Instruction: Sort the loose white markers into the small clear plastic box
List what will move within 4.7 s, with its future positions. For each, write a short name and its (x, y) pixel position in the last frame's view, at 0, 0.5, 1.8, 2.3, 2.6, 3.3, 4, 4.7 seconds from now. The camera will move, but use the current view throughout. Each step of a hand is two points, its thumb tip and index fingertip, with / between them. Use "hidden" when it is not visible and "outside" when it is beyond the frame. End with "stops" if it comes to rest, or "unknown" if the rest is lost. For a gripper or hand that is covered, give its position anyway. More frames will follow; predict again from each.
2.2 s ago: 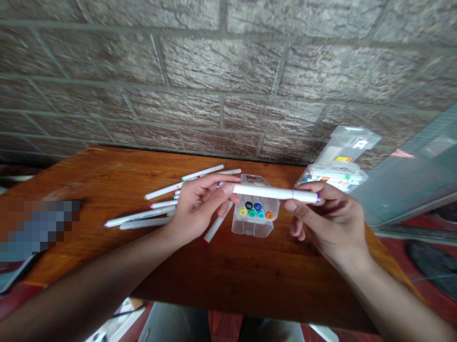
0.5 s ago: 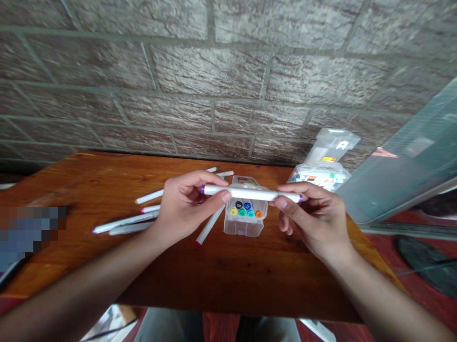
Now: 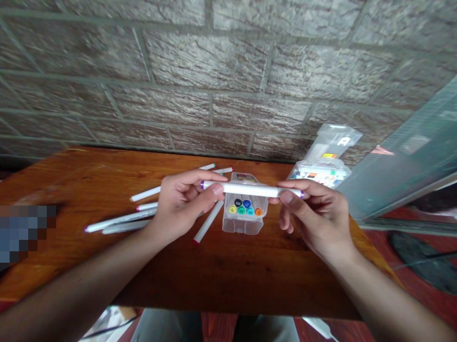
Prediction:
left hand: (225, 187)/(227, 180) (233, 196)/(229, 189) (228, 194)/(228, 190) (230, 193)/(230, 188) (232, 195)/(230, 190) (228, 190)/(229, 185) (216, 181)/(225, 175) (215, 175)/(220, 170)
right hand: (280, 193)/(276, 186) (275, 197)/(277, 191) (272, 198)/(277, 194) (270, 202)/(278, 196) (272, 198)/(278, 195) (274, 195)/(277, 190) (285, 186)/(281, 183) (292, 182)/(285, 181)

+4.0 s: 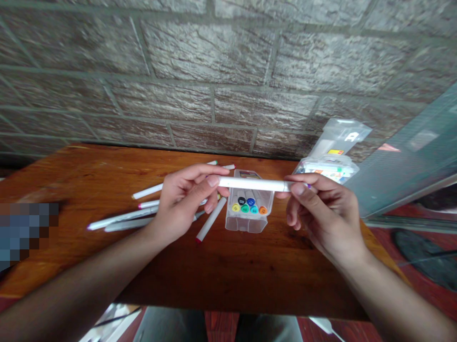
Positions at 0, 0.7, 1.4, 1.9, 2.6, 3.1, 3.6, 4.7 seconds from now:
left hand: (219, 178)/(228, 172) (218, 172)/(223, 168) (213, 170)/(222, 165) (213, 171)/(222, 166) (211, 170)/(223, 165) (210, 170)/(221, 165) (212, 169)/(222, 165) (215, 177)/(224, 169)
right hand: (291, 184)/(288, 180) (300, 180)/(291, 179) (304, 177)/(292, 174) (301, 179)/(292, 175) (304, 178)/(291, 174) (306, 176)/(293, 176) (306, 177)/(293, 176) (302, 177)/(293, 180)

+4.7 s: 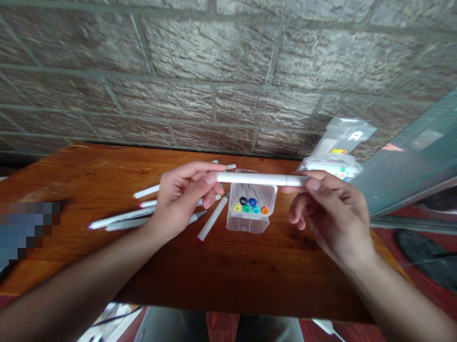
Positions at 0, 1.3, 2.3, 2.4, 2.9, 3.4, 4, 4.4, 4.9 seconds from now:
white marker with purple ends: (260, 179) (259, 191) (259, 191) (259, 191) (258, 187) (257, 181) stops
left hand: (216, 176)/(225, 168) (233, 196)/(231, 189) (233, 194)/(230, 187) (232, 194)/(231, 187) (228, 185)/(231, 181) (215, 174)/(226, 170) stops
right hand: (306, 177)/(296, 180) (279, 196)/(285, 188) (278, 198)/(285, 190) (278, 197)/(286, 190) (285, 190)/(284, 186) (298, 180)/(285, 176) (304, 178)/(288, 174) (305, 178)/(289, 174) (305, 177)/(291, 176)

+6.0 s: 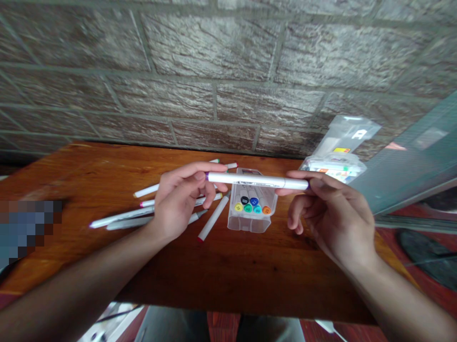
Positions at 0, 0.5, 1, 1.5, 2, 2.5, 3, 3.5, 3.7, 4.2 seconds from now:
white marker with purple ends: (258, 181) (258, 180) (259, 182) (261, 189) (262, 190) stops
left hand: (210, 171)/(226, 168) (214, 174)/(226, 167) (226, 179)/(230, 172) (236, 191)/(232, 184) (238, 191)/(232, 187) (238, 192)/(232, 189) (232, 190)/(231, 187) stops
right hand: (309, 177)/(291, 173) (308, 174)/(291, 176) (296, 181)/(289, 178) (282, 195)/(290, 186) (279, 197)/(289, 189) (279, 197)/(288, 191) (281, 198)/(284, 186) (286, 195)/(283, 192) stops

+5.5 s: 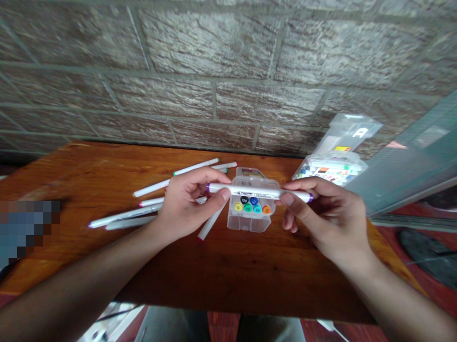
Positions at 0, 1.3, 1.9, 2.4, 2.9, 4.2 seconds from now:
white marker with purple ends: (259, 193) (260, 188) (261, 188) (260, 188) (260, 184) (259, 176)
left hand: (233, 191)/(231, 187) (233, 184)/(231, 181) (238, 191)/(234, 184) (232, 185)/(231, 182) (229, 181)/(232, 176) (218, 170)/(229, 166)
right hand: (280, 195)/(282, 191) (287, 192)/(288, 187) (287, 189)/(288, 186) (280, 194)/(284, 188) (296, 183)/(289, 181) (307, 174)/(293, 173)

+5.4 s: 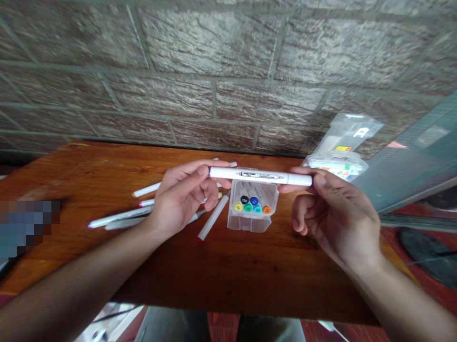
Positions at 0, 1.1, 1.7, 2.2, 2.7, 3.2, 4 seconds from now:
white marker with purple ends: (261, 176) (261, 179) (257, 179) (268, 87) (299, 17) (289, 51) (258, 80)
left hand: (215, 168)/(229, 164) (215, 174)/(230, 169) (218, 176)/(231, 174) (208, 91)/(227, 90) outside/(244, 25) (257, 56)/(260, 74) (261, 52)/(253, 45)
right hand: (314, 173)/(296, 171) (312, 173)/(296, 174) (304, 174)/(297, 169) (352, 38)/(332, 70) outside (354, 9)/(342, 20) (269, 111)/(264, 122)

